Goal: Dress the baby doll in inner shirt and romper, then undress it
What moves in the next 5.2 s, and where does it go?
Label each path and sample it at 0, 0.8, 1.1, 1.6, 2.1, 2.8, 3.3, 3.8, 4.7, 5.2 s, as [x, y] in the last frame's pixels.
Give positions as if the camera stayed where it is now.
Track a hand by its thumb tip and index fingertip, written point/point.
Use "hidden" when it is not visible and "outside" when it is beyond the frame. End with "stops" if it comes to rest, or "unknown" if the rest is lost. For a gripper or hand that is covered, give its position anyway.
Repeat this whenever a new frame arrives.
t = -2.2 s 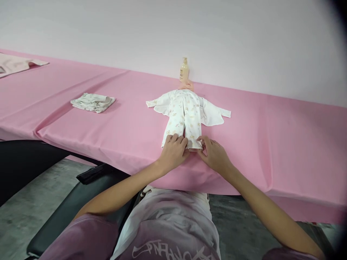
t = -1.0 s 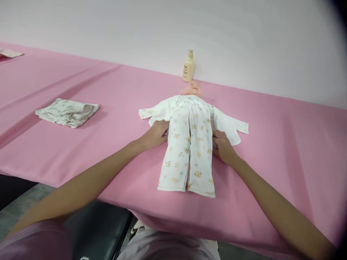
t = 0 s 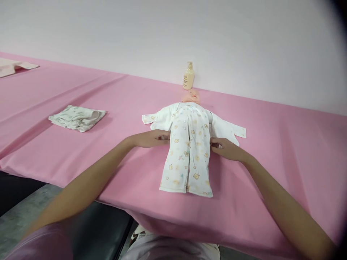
white patterned baby shirt: [191, 112] [189, 118] [190, 121] stops
white patterned baby pants: [188, 150] [189, 159] stops
left hand: [169, 139]/[169, 140] [180, 119]/[175, 121] [187, 136]/[186, 131] [168, 140]/[169, 136] [168, 144]/[172, 139] [181, 135]/[179, 129] [187, 136]/[186, 132] [184, 138]/[185, 137] [194, 124]/[183, 127] [188, 123]/[191, 127]
right hand: [209, 148]/[206, 150] [176, 104]/[184, 108] [182, 115]/[187, 111] [192, 113]/[192, 105] [183, 105]/[188, 103] [227, 137]/[236, 137] [225, 140]/[235, 142] [193, 127]/[194, 121] [201, 102]/[201, 103] [188, 114]/[201, 121]

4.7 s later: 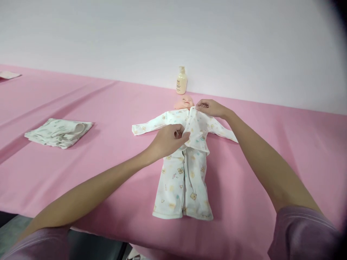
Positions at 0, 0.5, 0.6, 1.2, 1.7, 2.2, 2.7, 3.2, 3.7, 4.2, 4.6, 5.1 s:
left hand: [188, 135]/[176, 140] [181, 134]/[185, 138] [179, 131]/[183, 133] [189, 131]/[188, 129] [189, 128]/[187, 126] [189, 130]/[185, 125] [191, 129]/[185, 123] [188, 129]/[184, 125] [183, 131]/[182, 125] [183, 131]/[182, 129] [182, 130]/[182, 128] [185, 129]/[184, 129]
right hand: [195, 109]/[195, 110] [181, 124]/[195, 131] [183, 128]/[196, 132] [194, 130]/[195, 131] [192, 131]/[190, 125] [183, 131]/[191, 128] [188, 127]/[191, 127] [187, 132]/[190, 129] stops

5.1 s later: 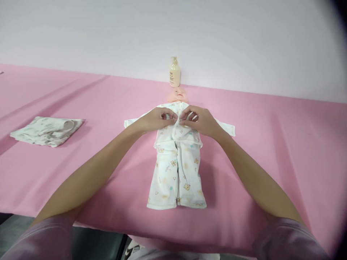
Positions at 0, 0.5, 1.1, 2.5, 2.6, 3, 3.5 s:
left hand: [177, 122]/[177, 121] [183, 121]/[179, 119] [183, 119]/[178, 123] [180, 114]/[177, 109] [180, 111]/[178, 109] [179, 113]/[179, 114] [178, 113]/[178, 113]
right hand: [179, 123]/[182, 120] [175, 121]/[184, 116] [176, 122]/[181, 111] [183, 112]/[185, 109] [182, 112]/[184, 109] [180, 112]/[185, 110] [178, 111]/[184, 110]

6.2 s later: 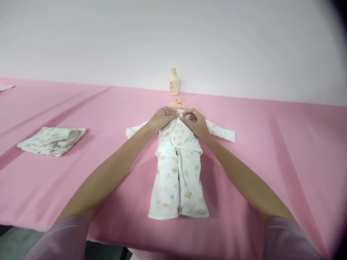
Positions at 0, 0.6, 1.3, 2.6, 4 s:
left hand: [182, 116]/[175, 113] [178, 111]/[179, 109] [180, 109]/[181, 111] [179, 110]/[178, 111] [180, 112]/[179, 113]
right hand: [180, 117]/[183, 116] [182, 112]/[183, 110] [177, 112]/[181, 112] [179, 110]/[183, 112] [179, 113]/[181, 114]

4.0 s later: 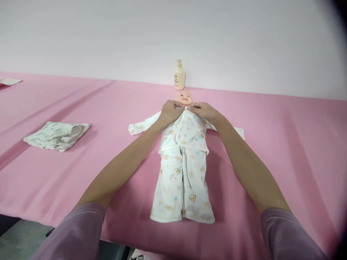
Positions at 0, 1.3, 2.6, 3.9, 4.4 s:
white patterned baby shirt: [185, 130] [183, 129] [185, 129] [182, 145] [182, 145]
white patterned baby pants: [183, 181] [183, 181] [183, 181] [183, 182] [185, 174]
left hand: [184, 108]/[183, 109] [174, 150]/[172, 135] [162, 148]/[158, 142] [155, 221]/[153, 215] [194, 206]/[190, 201]
right hand: [184, 109]/[186, 110] [186, 152]/[189, 142] [213, 152]/[216, 159] [193, 219]/[195, 223] [217, 211]/[217, 207]

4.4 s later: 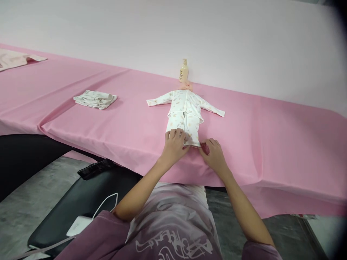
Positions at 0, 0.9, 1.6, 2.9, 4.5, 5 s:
left hand: [188, 144]/[186, 140] [182, 145]/[183, 139] [175, 143]/[181, 136] [160, 111]/[157, 109] unknown
right hand: [201, 147]/[201, 146] [198, 151]/[197, 140] [195, 148]/[190, 136] [211, 116]/[210, 119] [203, 100]/[202, 100] [203, 101]/[203, 102]

